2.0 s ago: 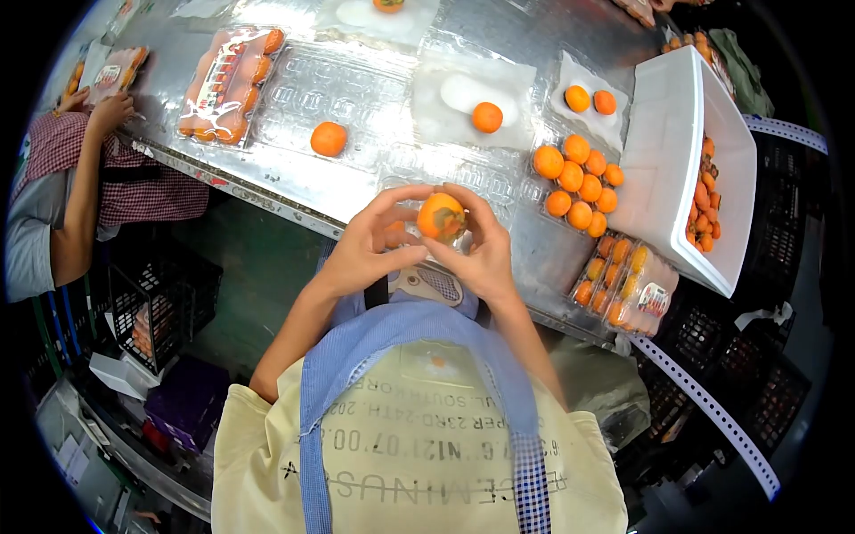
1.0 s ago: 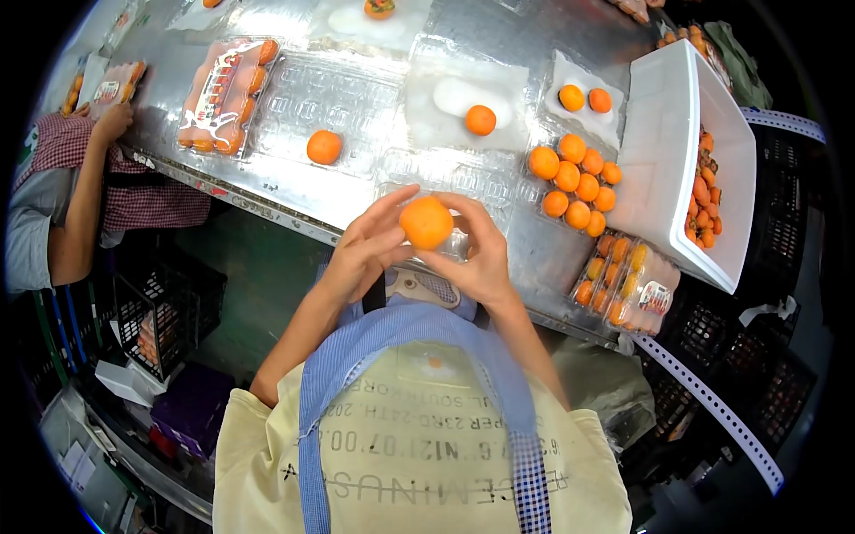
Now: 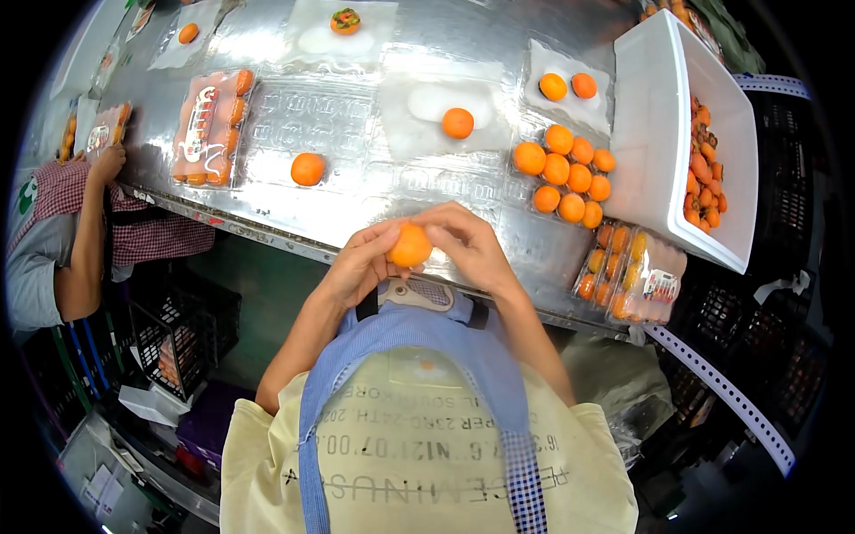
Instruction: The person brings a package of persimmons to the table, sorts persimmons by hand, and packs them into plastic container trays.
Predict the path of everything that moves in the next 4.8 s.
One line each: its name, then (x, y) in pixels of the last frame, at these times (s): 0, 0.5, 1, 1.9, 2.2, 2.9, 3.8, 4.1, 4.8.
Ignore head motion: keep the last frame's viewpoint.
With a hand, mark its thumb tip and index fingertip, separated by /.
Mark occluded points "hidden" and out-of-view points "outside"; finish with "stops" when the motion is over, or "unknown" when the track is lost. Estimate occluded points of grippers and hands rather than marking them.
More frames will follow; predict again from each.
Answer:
large orange persimmon: (409, 246) (427, 216) (546, 122) (532, 129) stops
round orange persimmon: hidden hidden hidden hidden hidden (369, 251) (421, 223) (413, 240) (461, 258)
left hand: (392, 224)/(418, 223) (399, 214)/(414, 197) (400, 220)/(412, 212) (406, 224)/(415, 215) (404, 225)/(412, 216) (338, 232)/(342, 223) (391, 231)/(402, 214) (413, 242)/(414, 211) (464, 234)/(475, 235)
right hand: (425, 243)/(419, 218) (426, 237)/(439, 197) (542, 134)/(555, 110) (549, 138)/(540, 112) (549, 137)/(541, 113) (376, 269)/(364, 236) (430, 238)/(415, 201) (409, 265)/(420, 213) (536, 219)/(561, 196)

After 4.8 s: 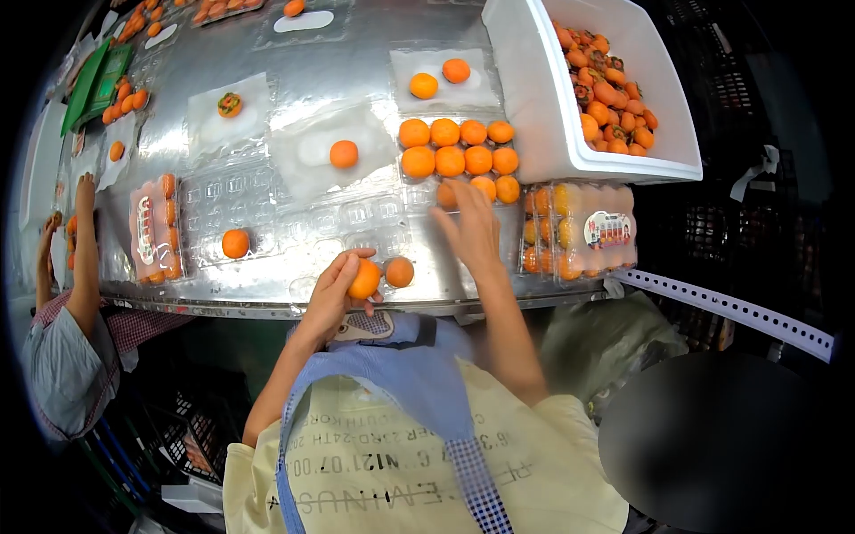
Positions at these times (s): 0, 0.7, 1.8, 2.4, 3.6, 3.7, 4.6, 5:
round orange persimmon: (363, 278) (367, 274) (359, 262) (363, 263) (372, 248) (379, 248) (453, 189) (460, 171)
small orange persimmon: (448, 195) (454, 194) (391, 239) (429, 200) (423, 184) stops
left hand: (354, 256)/(373, 253) (358, 253)/(375, 253) (385, 248)/(385, 236) (361, 240)/(374, 241) (337, 227)/(379, 224) (342, 228)/(379, 225) (373, 248)/(384, 245) (377, 244)/(385, 241)
right hand: (432, 216)/(448, 184) (455, 206)/(466, 182) (398, 263)/(399, 220) (423, 218)/(432, 186) (381, 272)/(378, 227) (387, 269)/(386, 226) (456, 208)/(459, 178) (463, 211)/(471, 188)

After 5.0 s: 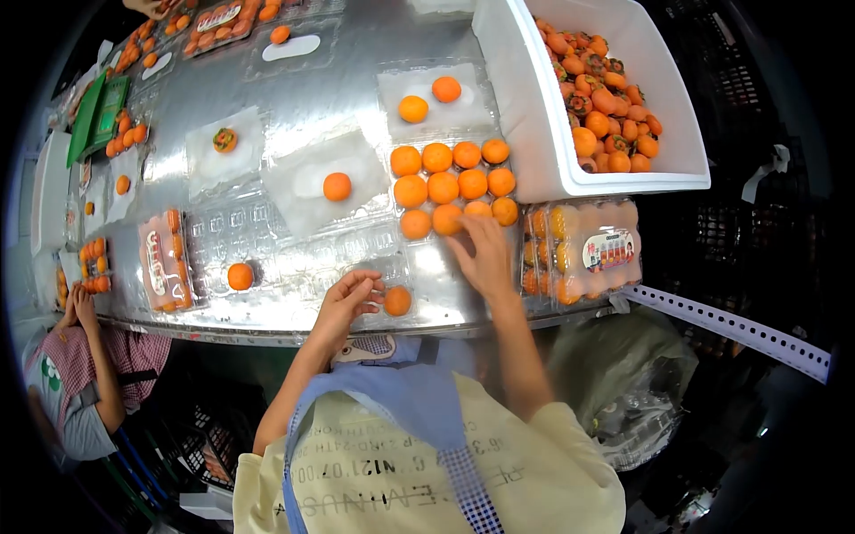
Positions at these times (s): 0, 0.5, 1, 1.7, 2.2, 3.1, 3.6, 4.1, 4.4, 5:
yellow-orange persimmon: (413, 109) (413, 109) (412, 106) (508, 145) (474, 276) (468, 279) stops
red-orange persimmon: (446, 89) (446, 89) (436, 86) (465, 144) (498, 262) stops
clear labeled clamshell of persimmons: (448, 163) (448, 163) (438, 169) (444, 161) (455, 180) (444, 167) (439, 162) (441, 157) (438, 159) (433, 161)
left hand: (369, 280)/(379, 276) (358, 136)/(359, 133) (391, 84)/(371, 82) (387, 69)/(381, 70) (389, 137)/(388, 128) (400, 172)/(411, 161) (407, 166)/(407, 144) (408, 120)/(395, 97) (409, 122)/(396, 101) (397, 217)/(409, 199)
right hand: (455, 242)/(461, 218) (450, 170)/(467, 142) (410, 124)/(421, 91) (521, 146)/(481, 120) (471, 288)/(485, 258) (437, 218)/(434, 216) (474, 168)/(458, 166) (463, 174)/(452, 185) (457, 183)/(448, 193) (472, 204)/(459, 207)

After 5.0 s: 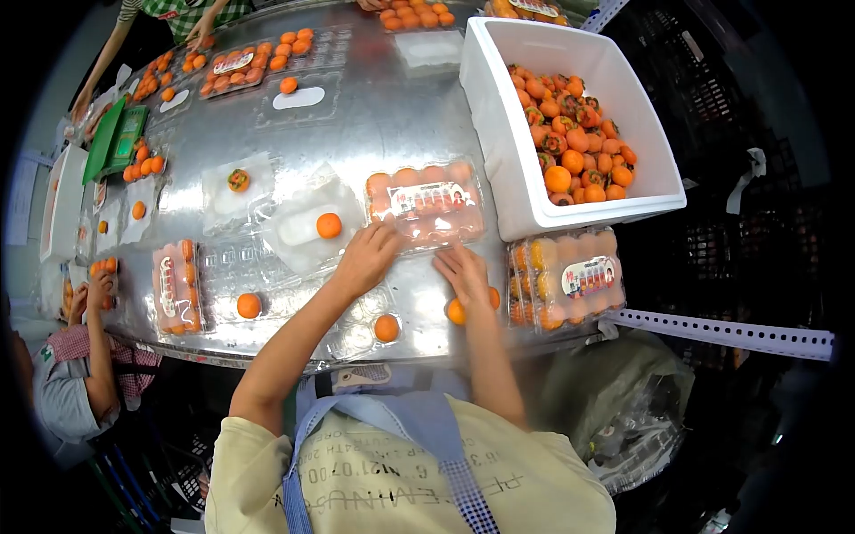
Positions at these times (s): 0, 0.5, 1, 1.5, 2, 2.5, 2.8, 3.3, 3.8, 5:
clear labeled clamshell of persimmons: (425, 206) (423, 196) (429, 176) (430, 175) (430, 176) (431, 178) (420, 203) (414, 216) (417, 220) (333, 270)
left hand: (392, 254)/(401, 238) (415, 269)/(410, 260) (406, 211)/(407, 219) (410, 213)/(414, 216) (410, 212)/(414, 214) (408, 215)/(410, 218) (402, 245)/(405, 247) (372, 254)/(371, 265) (361, 222)/(348, 222) (256, 344)/(264, 317)
right hand: (458, 242)/(448, 246) (466, 217)/(460, 222) (464, 206)/(456, 209) (465, 209)/(460, 211) (464, 208)/(461, 207) (467, 209)/(460, 212) (486, 215)/(475, 216) (474, 219)/(466, 223) (474, 235)/(463, 237) (446, 248)/(431, 245)

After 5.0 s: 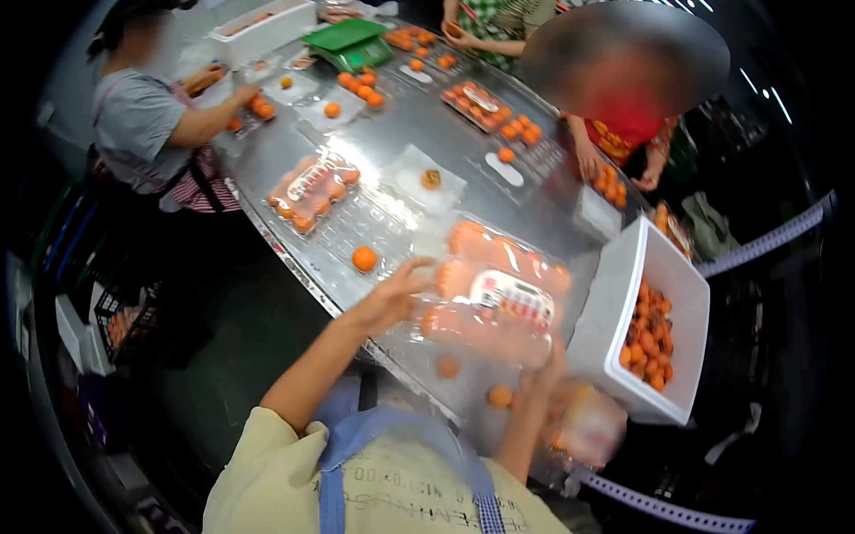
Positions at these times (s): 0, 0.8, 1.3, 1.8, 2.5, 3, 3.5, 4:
deep orange persimmon: (473, 266) (473, 266) (473, 266) (473, 266) (473, 266) (473, 266) (473, 266) (508, 305)
clear labeled clamshell of persimmons: (494, 294) (319, 185) (309, 179) (311, 177) (316, 185) stops
clear plastic clamshell with white liner: (427, 300) (427, 300) (427, 300) (427, 300) (427, 300) (446, 294) (474, 323) (476, 317)
left hand: (428, 285)/(439, 276) (294, 208)/(296, 199) (272, 196)/(273, 209) (299, 153)/(304, 157) (296, 156)/(297, 147) (377, 302)/(368, 303) (420, 324)/(404, 309) (457, 298)/(450, 282)
right hand: (553, 340)/(544, 331) (328, 194)/(339, 188) (319, 172)/(328, 181) (314, 195)/(327, 200) (432, 279)/(436, 277) (486, 296)/(492, 304) (519, 325)/(545, 322) (505, 305)/(512, 300)

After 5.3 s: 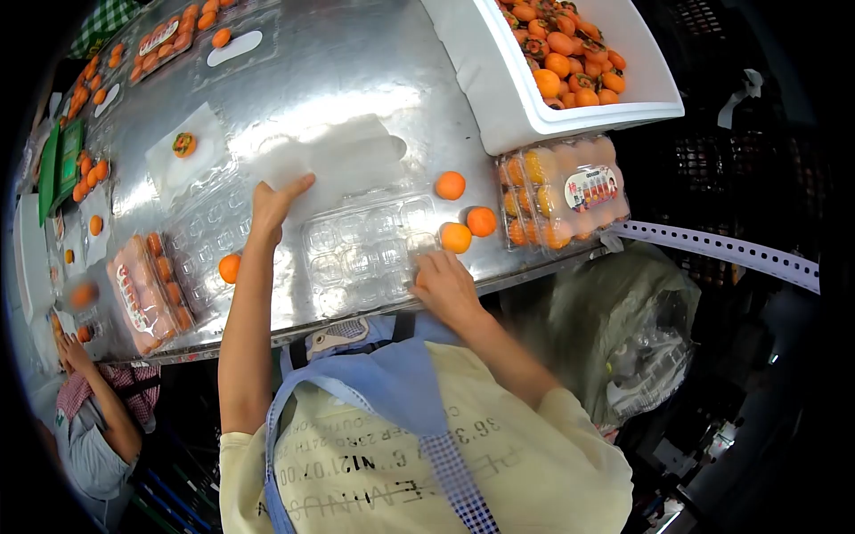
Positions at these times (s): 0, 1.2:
clear plastic clamshell with white liner: (358, 211) (279, 240)
left hand: (311, 177)/(299, 168) (208, 232)/(199, 220)
right hand: (418, 289)/(418, 263) (375, 297)/(345, 264)

